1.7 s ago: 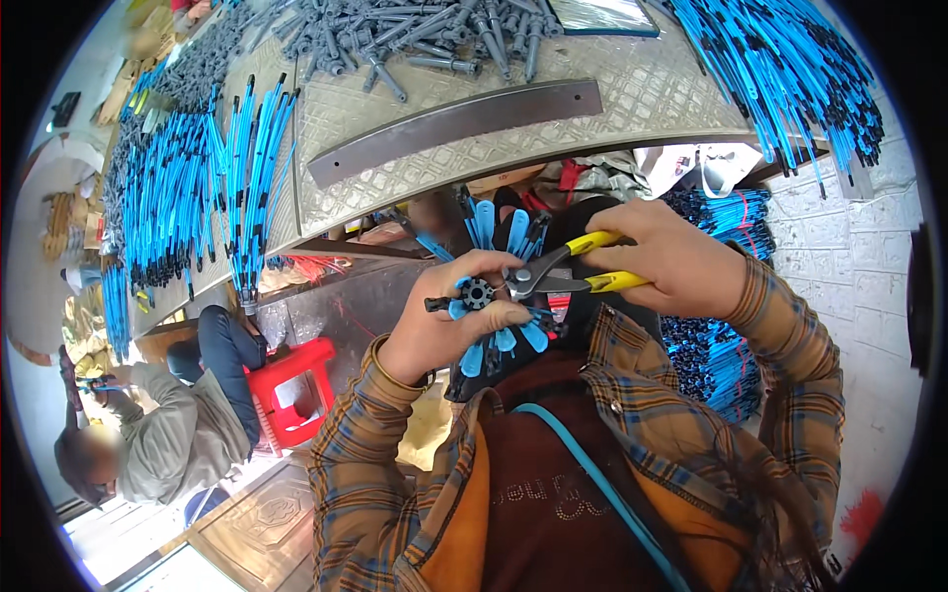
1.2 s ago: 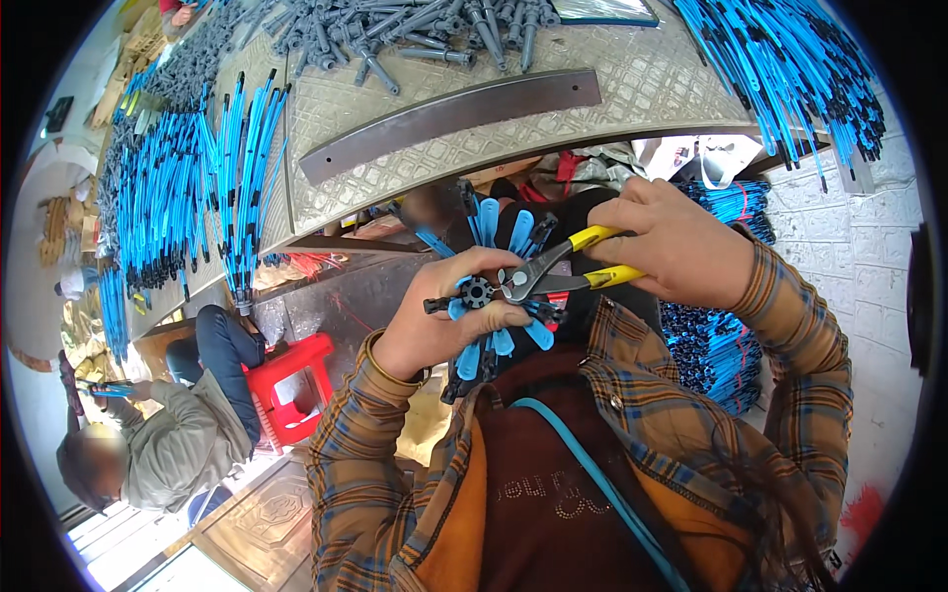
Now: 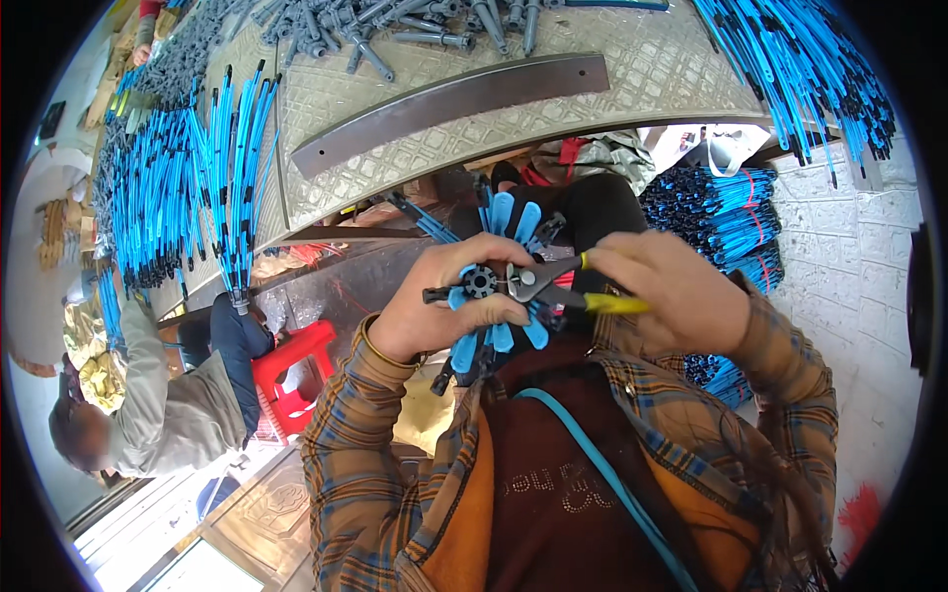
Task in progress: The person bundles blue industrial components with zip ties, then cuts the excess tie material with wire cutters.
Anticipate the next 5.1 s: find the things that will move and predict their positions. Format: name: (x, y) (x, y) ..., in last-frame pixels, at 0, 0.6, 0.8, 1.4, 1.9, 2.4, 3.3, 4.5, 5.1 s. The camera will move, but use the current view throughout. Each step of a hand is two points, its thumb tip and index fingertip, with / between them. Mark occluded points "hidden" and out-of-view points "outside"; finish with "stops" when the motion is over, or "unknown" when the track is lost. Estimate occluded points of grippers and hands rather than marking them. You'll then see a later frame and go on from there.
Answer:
yellow-handled wire cutters: (570, 284) (585, 310) (590, 314) (588, 311) (591, 306) (718, 181) (709, 88) stops
blue rib assembly with grey hub: (486, 281) (508, 288) (515, 298) (511, 304) (517, 306) (445, 298) (189, 197) (160, 149) (190, 111)
left hand: (523, 322)/(524, 267) (535, 327)/(542, 273) (544, 341)/(554, 287) (538, 348)/(551, 292) (544, 354)/(552, 300) (486, 330)/(472, 258) (172, 100)/(158, 95) (178, 150)/(180, 153) (196, 118)/(212, 115)
right hand: (619, 309)/(585, 237) (617, 322)/(595, 289) (622, 333)/(600, 330) (618, 328)/(600, 335) (628, 341)/(629, 342) (720, 233)/(722, 198) (347, 261)/(281, 223) (264, 228)/(233, 209) (260, 177)/(262, 171)

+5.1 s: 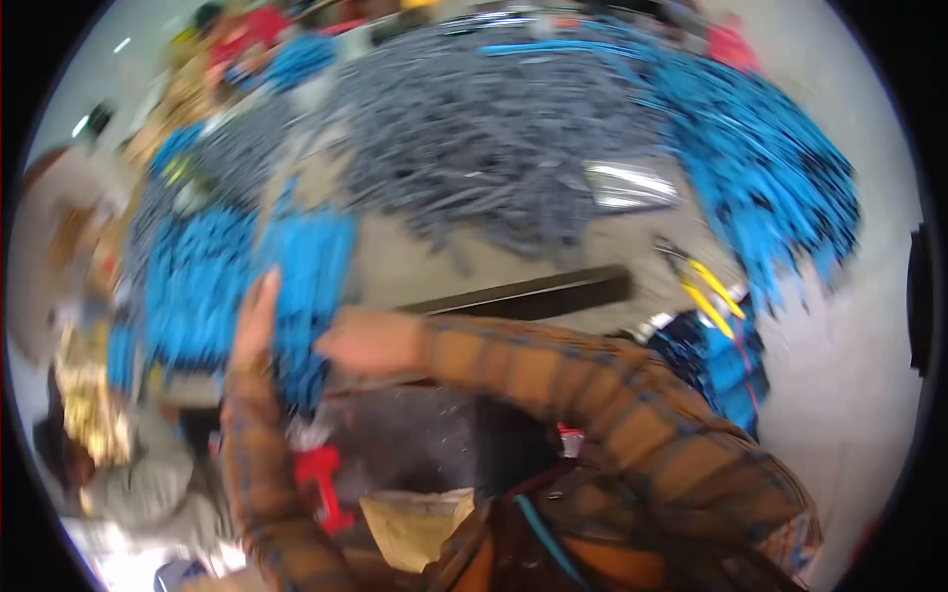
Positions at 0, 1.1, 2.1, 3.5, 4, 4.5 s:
bunch of blue ribs with black tips: hidden (778, 161) (636, 297) (633, 462) (607, 454) (601, 457)
left hand: (269, 278)/(277, 273) (321, 301)/(282, 248) (639, 277)/(634, 262) (602, 457)/(638, 443) (590, 442)/(617, 417) (586, 432)/(608, 405)
right hand: (341, 360)/(340, 353) (779, 135)/(774, 140) (672, 390)/(653, 373) (770, 157)/(768, 144) (818, 153)/(819, 160) (850, 208)/(850, 201)

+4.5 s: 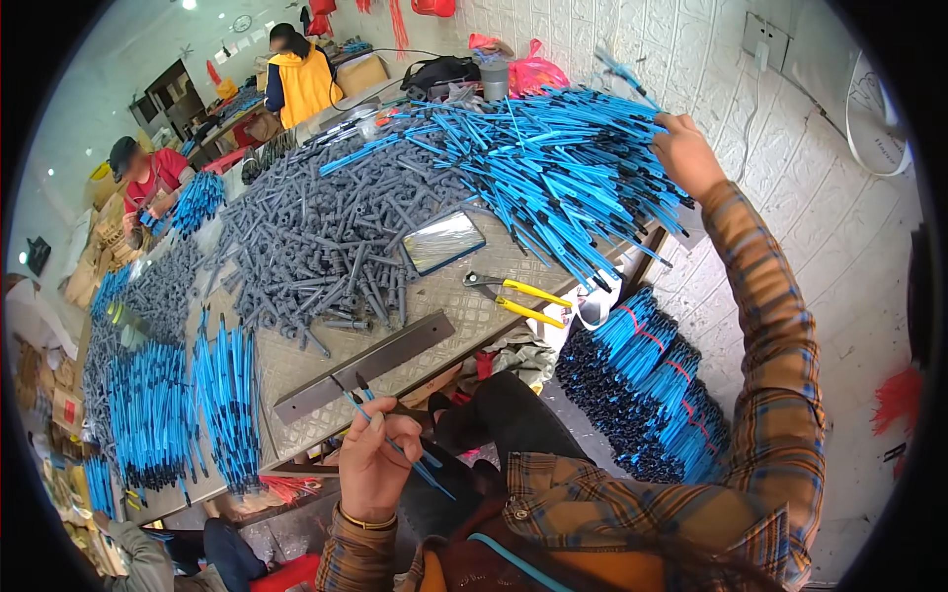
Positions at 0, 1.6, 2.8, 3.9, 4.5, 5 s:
bunch of blue ribs with black tips: (397, 440) (320, 428) (359, 407) (381, 397) (386, 377) (353, 399)
left hand: (372, 419)/(390, 399) (314, 458)/(332, 441) (354, 401)/(337, 393) (266, 371)/(302, 347) (300, 351)/(293, 334) (323, 429)/(336, 411)
right hand: (654, 152)/(654, 146) (440, 92)/(444, 95) (449, 486)/(433, 457) (495, 421)/(490, 429) (505, 409)/(480, 384) (513, 149)/(520, 143)

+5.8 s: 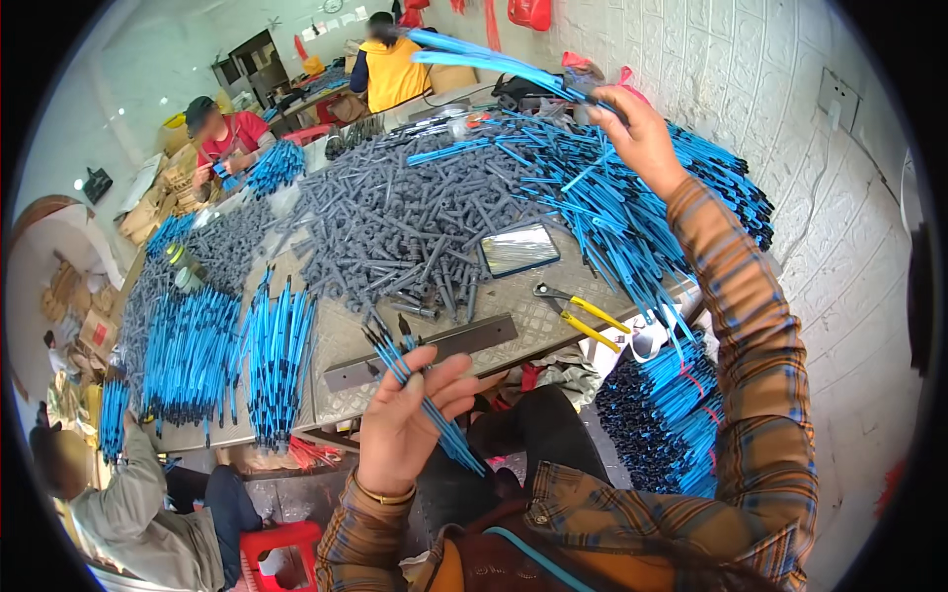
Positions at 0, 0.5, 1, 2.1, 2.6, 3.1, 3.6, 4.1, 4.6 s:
bunch of blue ribs with black tips: (425, 403) (451, 381) (453, 337) (367, 442) (403, 453) (433, 397) (431, 418) (426, 431) (428, 407)
left hand: (411, 382)/(428, 351) (451, 344)/(471, 330) (473, 338)/(471, 311) (346, 446)/(386, 445) (364, 467)/(385, 435) (380, 392)/(388, 376) (441, 426)/(457, 423) (435, 434)/(450, 408) (426, 403)/(435, 370)
right hand: (593, 120)/(595, 103) (518, 330)/(503, 329) (539, 384)/(542, 368) (459, 512)/(447, 474) (502, 457)/(493, 463) (513, 415)/(499, 400) (602, 216)/(606, 209) (600, 212)/(604, 210) (575, 206)/(581, 190)

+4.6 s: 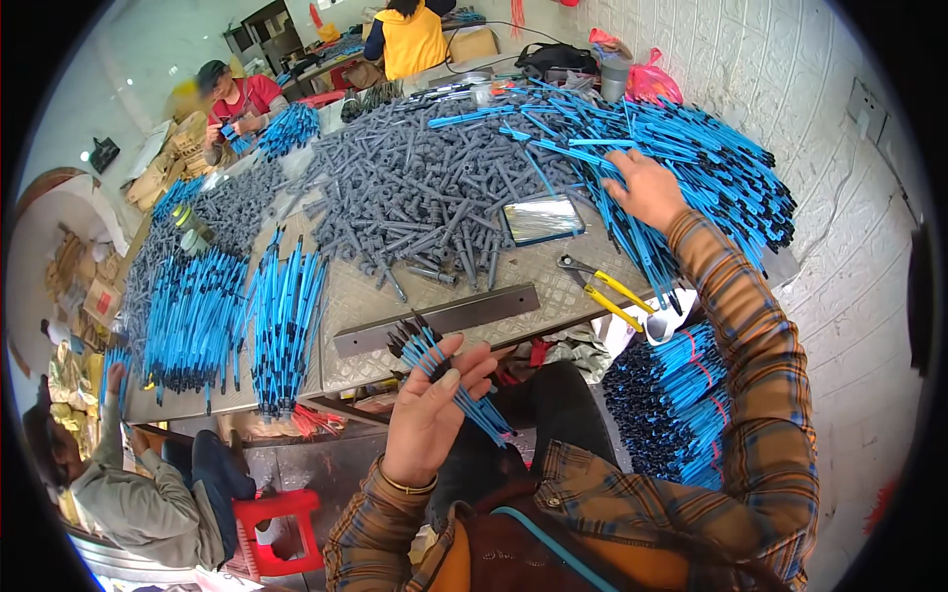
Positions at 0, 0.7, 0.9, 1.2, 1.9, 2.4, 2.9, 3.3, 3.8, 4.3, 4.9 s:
bunch of blue ribs with black tips: (452, 382) (405, 369) (396, 380) (392, 383) (454, 350) (511, 332) (581, 343) (580, 352) (559, 346) (543, 340) (520, 340)
left hand: (451, 377)/(460, 340) (374, 348)/(371, 334) (363, 363)/(358, 350) (366, 367)/(357, 351) (400, 326)/(400, 308) (429, 297)/(450, 311) (538, 318)/(554, 324) (570, 352)/(583, 334) (568, 338)/(565, 312) (544, 332)/(533, 314) (501, 316)/(501, 299)
right hand: (610, 178)/(616, 162) (519, 363)/(524, 346) (511, 362)/(520, 348) (515, 368)/(521, 349) (527, 390)/(536, 377) (570, 403)/(574, 389) (695, 323)/(706, 297) (731, 345)/(738, 326) (647, 388)/(633, 362) (621, 382)/(603, 371) (596, 403)/(597, 391)

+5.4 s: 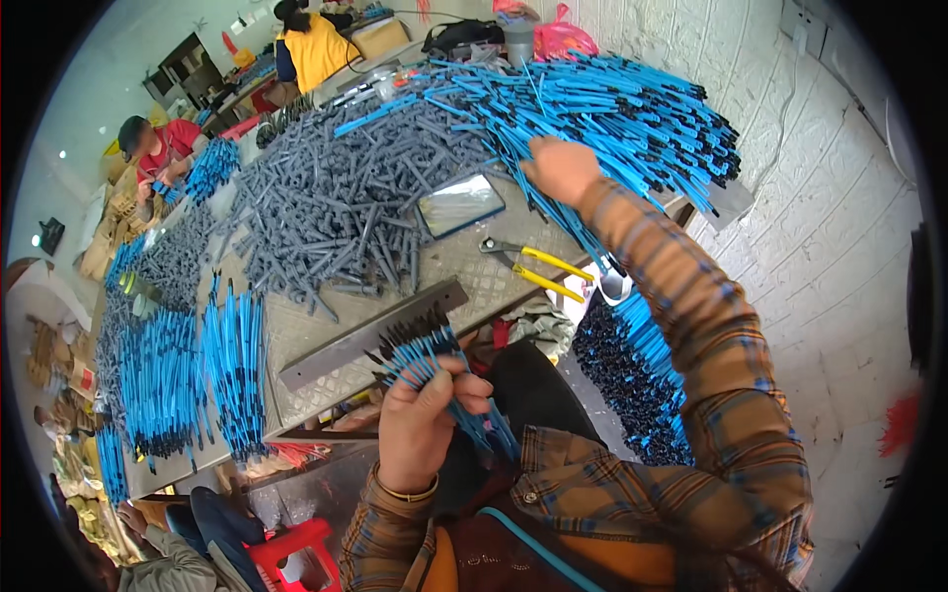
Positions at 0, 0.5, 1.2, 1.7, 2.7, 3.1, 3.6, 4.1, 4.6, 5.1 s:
bunch of blue ribs with black tips: (449, 385) (387, 374) (348, 384) (369, 380) (325, 435) (317, 489) (330, 524) (346, 549) (344, 467) (344, 389)
left hand: (438, 384)/(448, 368) (386, 382)/(398, 346) (313, 368)/(309, 351) (312, 359)/(319, 345) (324, 466)/(328, 440) (330, 469)/(355, 462) (368, 502)/(404, 516) (396, 529)/(433, 538) (386, 468)/(414, 481) (362, 415)/(365, 399)
right hand: (528, 163)/(541, 159) (532, 136)/(545, 137) (472, 365)/(481, 381) (475, 400)/(487, 423) (458, 445)/(424, 405) (405, 498)/(345, 430) (395, 514)/(319, 438) (434, 493)/(371, 435) (360, 387)/(329, 393) (427, 217)/(423, 209)

